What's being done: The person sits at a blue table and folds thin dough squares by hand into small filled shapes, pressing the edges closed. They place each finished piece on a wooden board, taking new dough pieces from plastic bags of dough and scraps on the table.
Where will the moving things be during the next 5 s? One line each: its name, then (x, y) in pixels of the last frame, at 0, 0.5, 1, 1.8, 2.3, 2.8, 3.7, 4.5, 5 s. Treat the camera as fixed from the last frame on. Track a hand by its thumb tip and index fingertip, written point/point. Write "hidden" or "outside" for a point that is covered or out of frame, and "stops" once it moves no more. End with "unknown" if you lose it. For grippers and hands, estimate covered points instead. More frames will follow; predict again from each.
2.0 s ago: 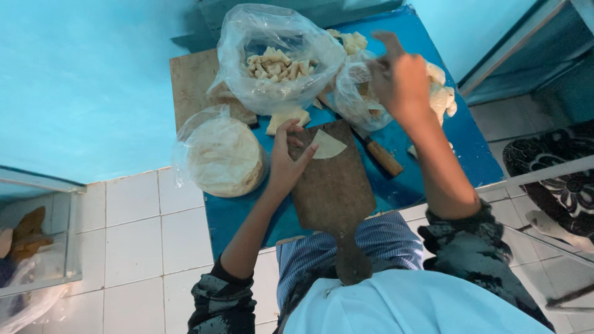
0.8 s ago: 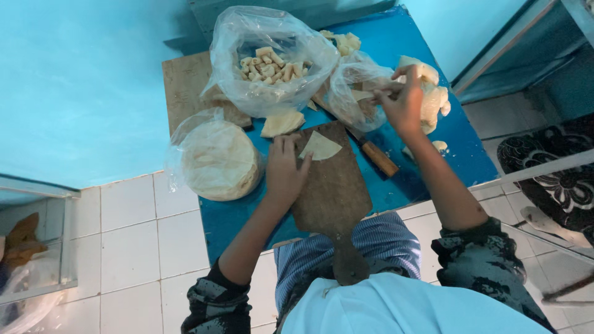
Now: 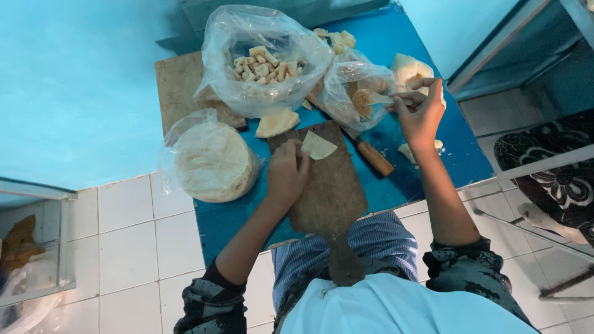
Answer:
small plastic spoon: (375, 98) (375, 97) (338, 138) (357, 123) (330, 150) (377, 98) (361, 105) stops
left hand: (308, 153)/(300, 147) (306, 155)/(301, 150) (301, 153)/(296, 142) (304, 153)/(300, 141) (303, 154)/(298, 141) (309, 154)/(305, 141) (318, 156)/(320, 149) (316, 153)/(315, 142) (317, 156)/(315, 149)
right hand: (398, 95)/(417, 87) (395, 95)/(413, 86) (365, 132)/(380, 119) (383, 130)/(398, 124) (353, 147)/(364, 138) (396, 106)/(409, 93) (331, 147)/(332, 120) (329, 153)/(328, 132) (328, 157)/(316, 141)

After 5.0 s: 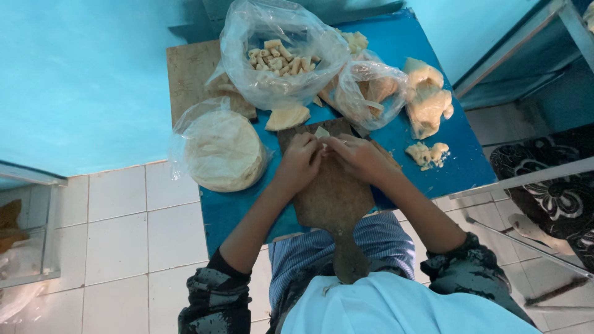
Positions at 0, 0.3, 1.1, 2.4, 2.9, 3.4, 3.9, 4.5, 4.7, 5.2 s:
dough wrapper with filling: (322, 135) (321, 137) (313, 135) (307, 129) (306, 129) (315, 127) (313, 123) hidden hidden hidden
left hand: (321, 153)/(320, 146) (320, 153)/(319, 146) (309, 145)/(309, 141) (307, 138)/(307, 133) (300, 126)/(301, 120) (321, 134)/(306, 105) (314, 134)/(292, 99) (247, 116)/(244, 92) (249, 114)/(249, 92) (280, 113)/(283, 115)
right hand: (332, 155)/(322, 139) (329, 146)/(328, 121) (318, 148)/(313, 129) (319, 136)/(309, 118) (318, 140)/(306, 115) (322, 128)/(321, 103) (323, 129)/(311, 92) (282, 131)/(270, 114) (282, 123)/(273, 107) (305, 110)/(314, 94)

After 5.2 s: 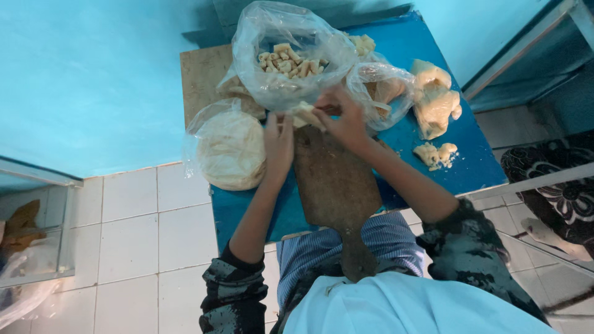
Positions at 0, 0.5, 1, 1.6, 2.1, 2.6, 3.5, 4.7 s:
small stack of dough wrappers: (306, 114) (337, 138) (313, 158) (320, 156) stops
thin triangular dough wrapper: hidden hidden hidden hidden hidden (330, 146) (329, 156) (317, 141)
thin triangular dough wrapper: hidden hidden (357, 145) (338, 148) (307, 133) (331, 142) (371, 158) (351, 169)
left hand: (289, 115)/(291, 117) (329, 141)/(326, 135) (303, 149)/(299, 139) (327, 146)/(328, 148) (293, 126)/(302, 125) (317, 140)/(325, 136) (319, 149)/(315, 139) (306, 131)/(305, 121)
right hand: (313, 112)/(322, 96) (348, 141)/(357, 126) (365, 138)/(378, 123) (354, 140)/(364, 124) (337, 143)/(337, 127) (337, 155)/(349, 137) (374, 162)/(390, 139) (358, 167)/(362, 150)

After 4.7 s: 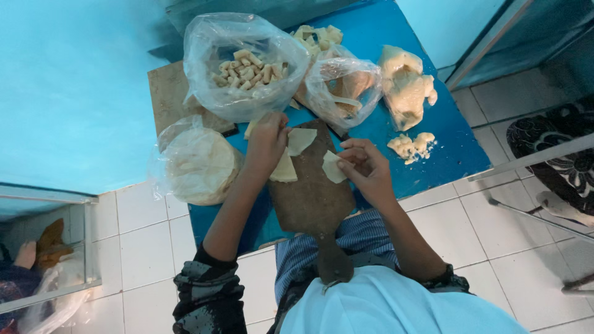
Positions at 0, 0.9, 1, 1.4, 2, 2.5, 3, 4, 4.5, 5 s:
small stack of dough wrappers: (284, 169) (284, 169) (284, 169) (284, 169) (284, 169) (278, 169) (261, 178) (276, 173) (274, 166) (238, 149)
thin triangular dough wrapper: (301, 140) (314, 132) (321, 136) (311, 139) (308, 135) stops
thin triangular dough wrapper: (333, 167) (361, 169) (361, 170) (358, 169) (318, 152) (311, 152) (318, 146) stops
thin triangular dough wrapper: hidden hidden hidden hidden hidden hidden hidden hidden (325, 156) (300, 157)
left hand: (288, 131)/(286, 121) (316, 138)/(312, 136) (321, 141)/(318, 139) (304, 157)/(300, 145) (311, 155)/(308, 150) (293, 150)/(286, 136) (286, 161)/(280, 159) (312, 170)/(305, 154) (293, 160)/(295, 142) (266, 147)/(265, 130)
right hand: (341, 164)/(344, 146) (370, 167)/(376, 151) (369, 167)/(375, 151) (366, 167)/(372, 150) (324, 144)/(327, 121) (324, 145)/(324, 124) (288, 185)/(291, 152) (319, 171)/(328, 140) (362, 145)/(368, 129) (318, 168)/(315, 152)

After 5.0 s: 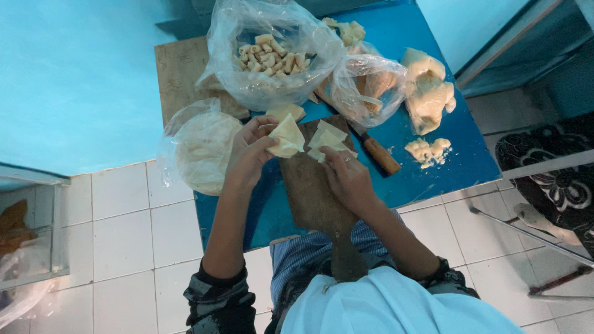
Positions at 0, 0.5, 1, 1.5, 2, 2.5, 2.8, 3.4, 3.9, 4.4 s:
small stack of dough wrappers: (286, 137) (301, 145) (331, 166) (324, 161) (295, 144) (299, 140) (324, 153) (334, 164) (313, 156) (303, 145)
thin triangular dough wrapper: hidden hidden hidden (345, 157) (329, 167) (326, 173) (332, 171) stops
thin triangular dough wrapper: hidden hidden hidden hidden hidden hidden hidden hidden (384, 160) (332, 177)
left hand: (275, 139)/(275, 122) (298, 150)/(296, 131) (326, 165)/(322, 150) (313, 151)/(310, 143) (287, 138)/(284, 130) (286, 138)/(283, 131) (316, 160)/(312, 147) (331, 174)/(328, 157) (303, 154)/(302, 142) (288, 148)/(285, 135)
right hand: (325, 165)/(325, 149) (339, 163)/(349, 143) (340, 165)/(351, 144) (358, 153)/(360, 141) (341, 174)/(344, 161) (328, 190)/(328, 168) (336, 181)/(352, 157) (339, 178)/(360, 153) (401, 157)/(416, 143) (326, 196)/(326, 187)

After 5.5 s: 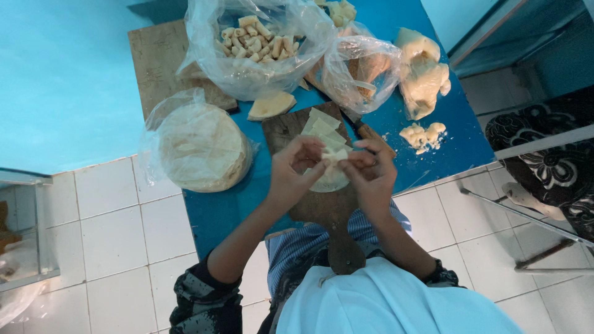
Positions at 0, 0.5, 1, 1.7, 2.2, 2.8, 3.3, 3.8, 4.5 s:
small stack of dough wrappers: (331, 165) (295, 154) (295, 148) (332, 171) (295, 151) (284, 146) (299, 112) (271, 103) (273, 105)
thin triangular dough wrapper: hidden (381, 153) (333, 182) (330, 189) stops
thin triangular dough wrapper: hidden hidden hidden hidden (391, 162) (330, 199) (329, 205) stops
left hand: (326, 163)/(321, 146) (294, 142)/(287, 129) (290, 142)/(282, 127) (333, 168)/(325, 152) (296, 141)/(289, 131) (278, 135)/(269, 125) (284, 99)/(281, 95) (261, 110)/(257, 100) (269, 119)/(264, 105)
right hand: (345, 164)/(359, 144) (390, 157)/(406, 149) (330, 199)/(328, 188) (339, 173)/(361, 145) (403, 162)/(420, 150) (329, 218)/(323, 209) (439, 160)/(434, 141) (432, 162)/(420, 142) (444, 153)/(430, 137)

